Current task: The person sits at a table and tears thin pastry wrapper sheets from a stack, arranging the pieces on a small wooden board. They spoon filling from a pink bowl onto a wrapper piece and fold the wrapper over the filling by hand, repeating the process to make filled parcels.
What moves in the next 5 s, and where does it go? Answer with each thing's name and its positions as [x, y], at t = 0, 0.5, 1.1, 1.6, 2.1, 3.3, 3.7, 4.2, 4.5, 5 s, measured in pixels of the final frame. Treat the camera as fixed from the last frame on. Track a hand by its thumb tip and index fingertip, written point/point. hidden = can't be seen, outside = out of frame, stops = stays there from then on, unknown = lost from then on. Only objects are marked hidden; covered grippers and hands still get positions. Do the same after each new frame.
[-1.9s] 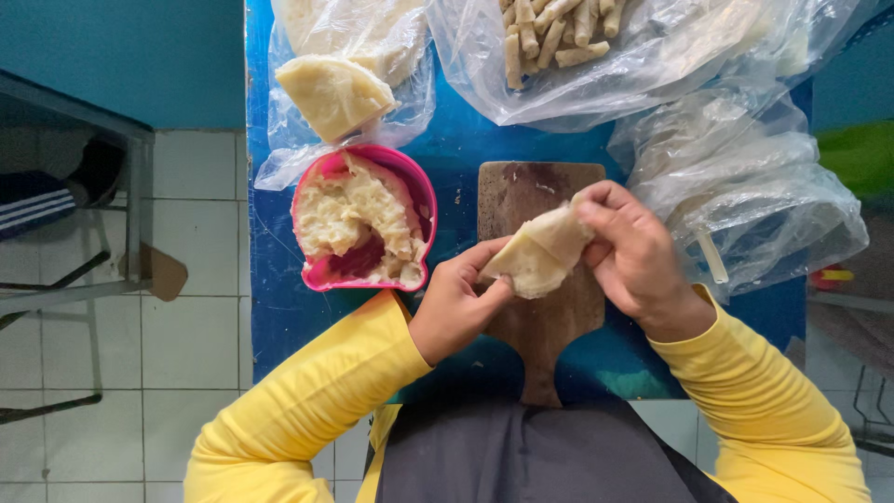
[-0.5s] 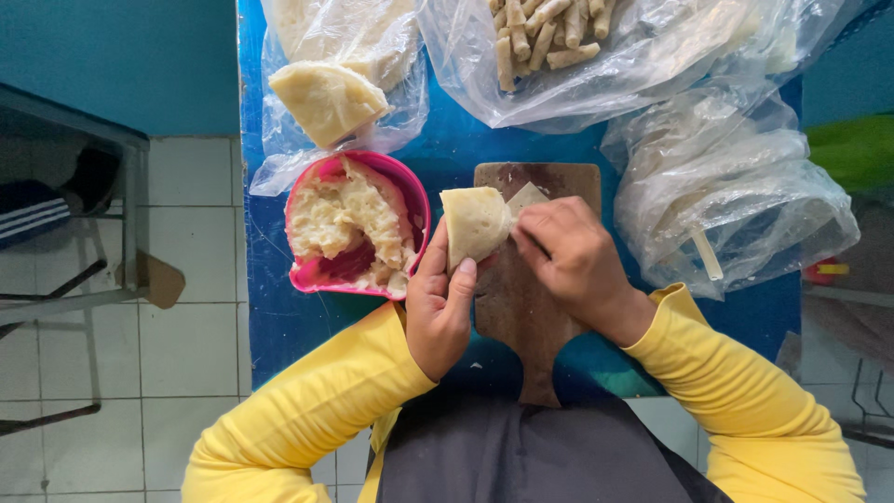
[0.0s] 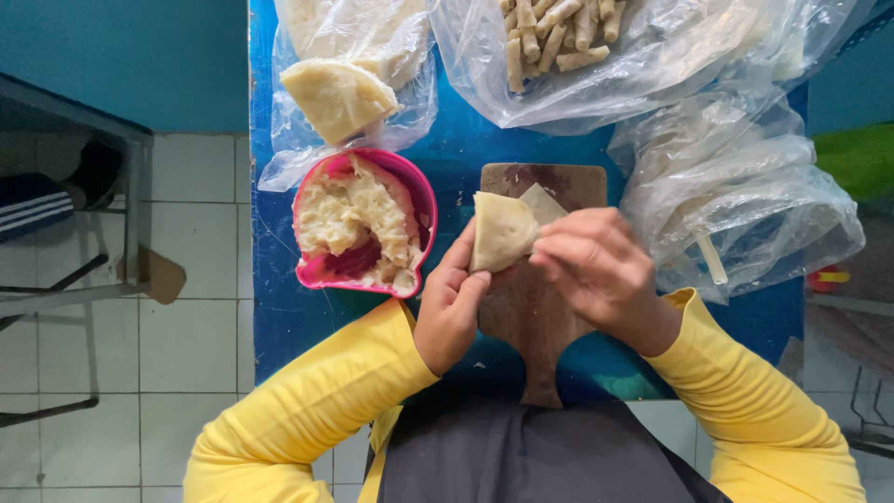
folded stack of pastry wrappers: [501, 231] [514, 238] [515, 254] [476, 227] [478, 226] [490, 218] [497, 224] [517, 240] [519, 255] [477, 223]
thin pastry sheet: hidden hidden [535, 243] [584, 197] [543, 216] [556, 215] [556, 215] [556, 215] hidden hidden
thin pastry sheet: hidden hidden hidden hidden hidden hidden hidden hidden [589, 208] [544, 226]
left hand: [487, 274]/[486, 212] [505, 286]/[505, 227] [501, 280]/[510, 231] [464, 271]/[463, 216] [468, 267]/[465, 210] [482, 255]/[477, 200] [485, 269]/[482, 209] [512, 282]/[511, 229] [497, 277]/[507, 236] [469, 267]/[461, 208]
right hand: [532, 253]/[544, 241] [525, 276]/[520, 259] [545, 244]/[540, 238] [593, 216]/[597, 211] [529, 244]/[532, 234] [578, 216]/[584, 210] [537, 251]/[536, 232] [534, 274]/[533, 260] [633, 193]/[624, 184] [539, 259]/[541, 248]

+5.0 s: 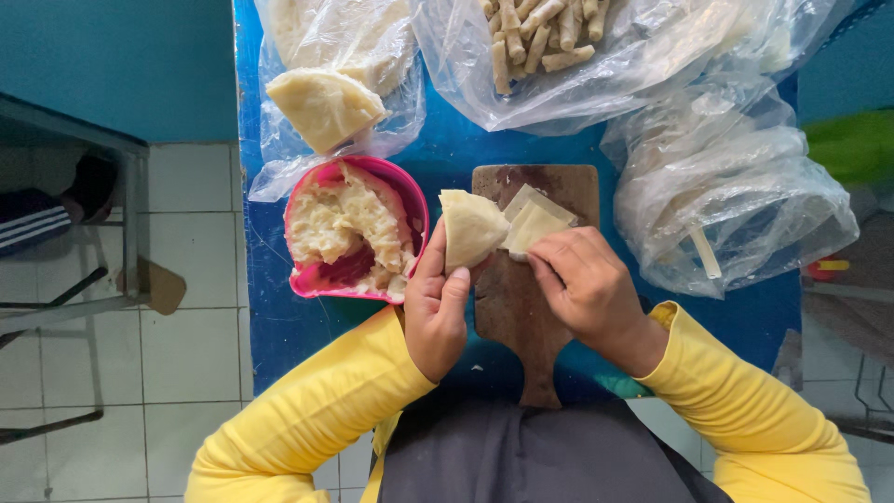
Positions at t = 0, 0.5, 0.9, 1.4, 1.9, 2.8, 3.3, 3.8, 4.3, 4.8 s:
folded stack of pastry wrappers: [469, 226] [499, 242] [509, 253] [513, 255] [503, 253] [500, 244] [523, 268] [482, 237] [490, 241] [526, 260]
thin pastry sheet: hidden hidden hidden hidden [595, 216] [549, 245] hidden hidden hidden hidden
thin pastry sheet: hidden hidden hidden hidden hidden hidden [564, 239] [547, 258] [537, 272] hidden
left hand: [464, 270]/[453, 211] [492, 275]/[488, 225] [508, 295]/[503, 232] [505, 293]/[505, 236] [488, 284]/[485, 228] [487, 284]/[482, 224] [508, 290]/[513, 243] [473, 272]/[464, 218] [478, 284]/[471, 220] [508, 303]/[511, 239]
right hand: [533, 260]/[534, 250] [522, 285]/[529, 264] [528, 276]/[526, 264] [537, 275]/[538, 267] [619, 211]/[616, 195] [528, 298]/[539, 278] [606, 221]/[583, 225] [569, 285]/[565, 270] [552, 310]/[531, 291] [528, 300]/[525, 282]

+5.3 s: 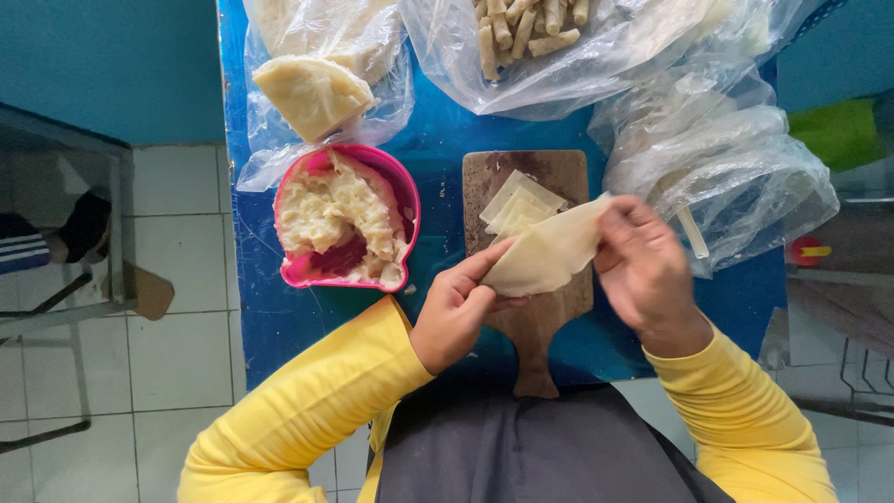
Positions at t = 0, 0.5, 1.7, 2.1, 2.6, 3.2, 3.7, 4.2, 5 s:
folded stack of pastry wrappers: [522, 268] [479, 229] [522, 260] [534, 297] [484, 306] [511, 357] [481, 353] [464, 338] [471, 331]
thin pastry sheet: [570, 235] [544, 255] hidden hidden hidden hidden hidden hidden hidden
thin pastry sheet: hidden hidden hidden [574, 273] [534, 274] [534, 274] [534, 274] [534, 274] hidden
thin pastry sheet: hidden hidden hidden hidden hidden [538, 342] [543, 299] [529, 281] [530, 297]
left hand: [491, 292]/[517, 240] [466, 275]/[464, 209] [512, 298]/[520, 243] [510, 329]/[526, 270] [468, 326]/[473, 291] [479, 335]/[504, 327] [466, 351]/[470, 337] [447, 335]/[452, 321] [452, 327]/[460, 314]
right hand: [611, 217]/[603, 212] [545, 281]/[547, 272] [536, 302]/[534, 287] [609, 259]/[597, 256] [652, 234]/[637, 235] [563, 317]/[501, 322] [586, 282]/[569, 271] [541, 307]/[523, 293] [544, 260]/[548, 252]

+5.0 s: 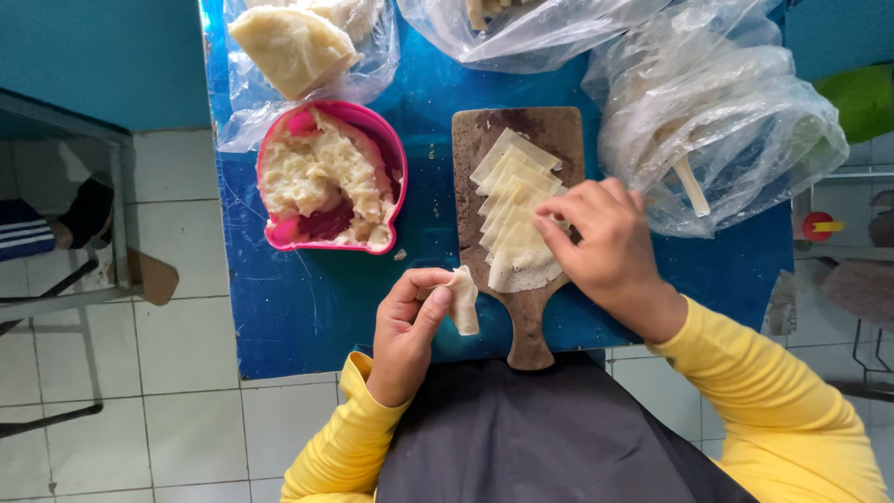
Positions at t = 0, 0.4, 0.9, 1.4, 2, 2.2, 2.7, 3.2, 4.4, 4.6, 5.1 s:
folded stack of pastry wrappers: [464, 299] [464, 298] [528, 311] [530, 269] [526, 262] [525, 268] [530, 288] stops
small folded bunch of wrappers: hidden hidden hidden hidden hidden hidden hidden hidden [529, 238] [529, 240] [526, 265]
left hand: [444, 294]/[453, 282] [444, 295]/[453, 282] [506, 307]/[520, 284] [510, 284]/[508, 243] [502, 286]/[498, 236] [503, 293]/[500, 247] [337, 160]/[345, 137] [308, 63]/[296, 60] [512, 255]/[515, 247] [526, 282]/[521, 252] [502, 279]/[492, 254]
right hand: [537, 224]/[542, 215] [534, 223]/[543, 220] [549, 260]/[518, 264] [541, 266]/[533, 246] [535, 258]/[532, 212] [534, 260]/[535, 212] [551, 240]/[568, 194] [554, 238]/[566, 201] [542, 273]/[554, 259] [543, 269]/[553, 255] [586, 237]/[572, 229]

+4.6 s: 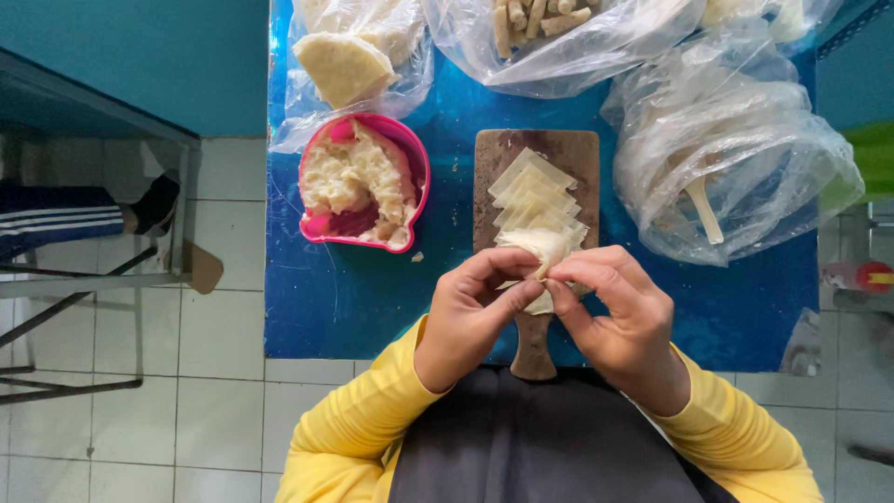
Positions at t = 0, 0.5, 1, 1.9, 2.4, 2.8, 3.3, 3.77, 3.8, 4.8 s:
small folded bunch of wrappers: [538, 251] [536, 276] [449, 280] [466, 305] hidden hidden hidden hidden hidden hidden
thin pastry sheet: hidden [564, 268] [516, 323] [541, 300] stops
left hand: [533, 292]/[532, 264] [511, 288]/[505, 263] [443, 307]/[432, 283] [454, 293]/[458, 282] outside/[368, 8] [288, 104]/[278, 85] [322, 199]/[324, 187] [342, 233]/[331, 221] [343, 235]/[331, 224] [519, 293]/[509, 235]
right hand: [549, 280]/[558, 266] [595, 254]/[582, 245] [536, 313]/[533, 305] [576, 257]/[590, 247] [438, 258]/[400, 224] [412, 258]/[403, 239] [398, 257]/[389, 239] [418, 250]/[401, 234] [419, 249]/[400, 234] [595, 288]/[569, 258]

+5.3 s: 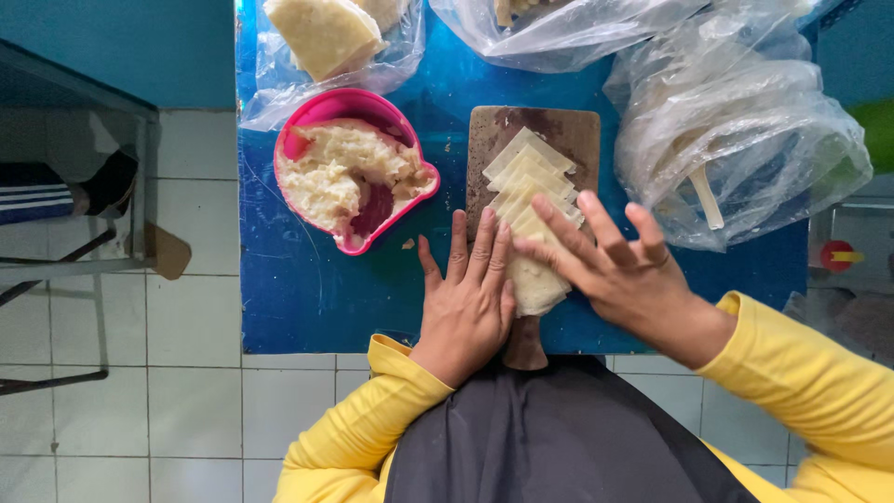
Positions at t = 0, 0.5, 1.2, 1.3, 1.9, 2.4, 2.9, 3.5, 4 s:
left hand: [507, 285]/[502, 224] [512, 263]/[496, 196] [514, 261]/[504, 199] [514, 261]/[504, 198] [514, 267]/[503, 201] [513, 265]/[502, 199] [513, 266]/[502, 197] [512, 260]/[500, 196] [508, 267]/[495, 198]
right hand: [571, 254]/[521, 225] [573, 223]/[512, 200] [577, 167]/[523, 149] [580, 161]/[525, 144] [574, 143]/[528, 119] [590, 148]/[551, 125] [592, 219]/[530, 206] [599, 214]/[537, 193] [587, 263]/[527, 262]

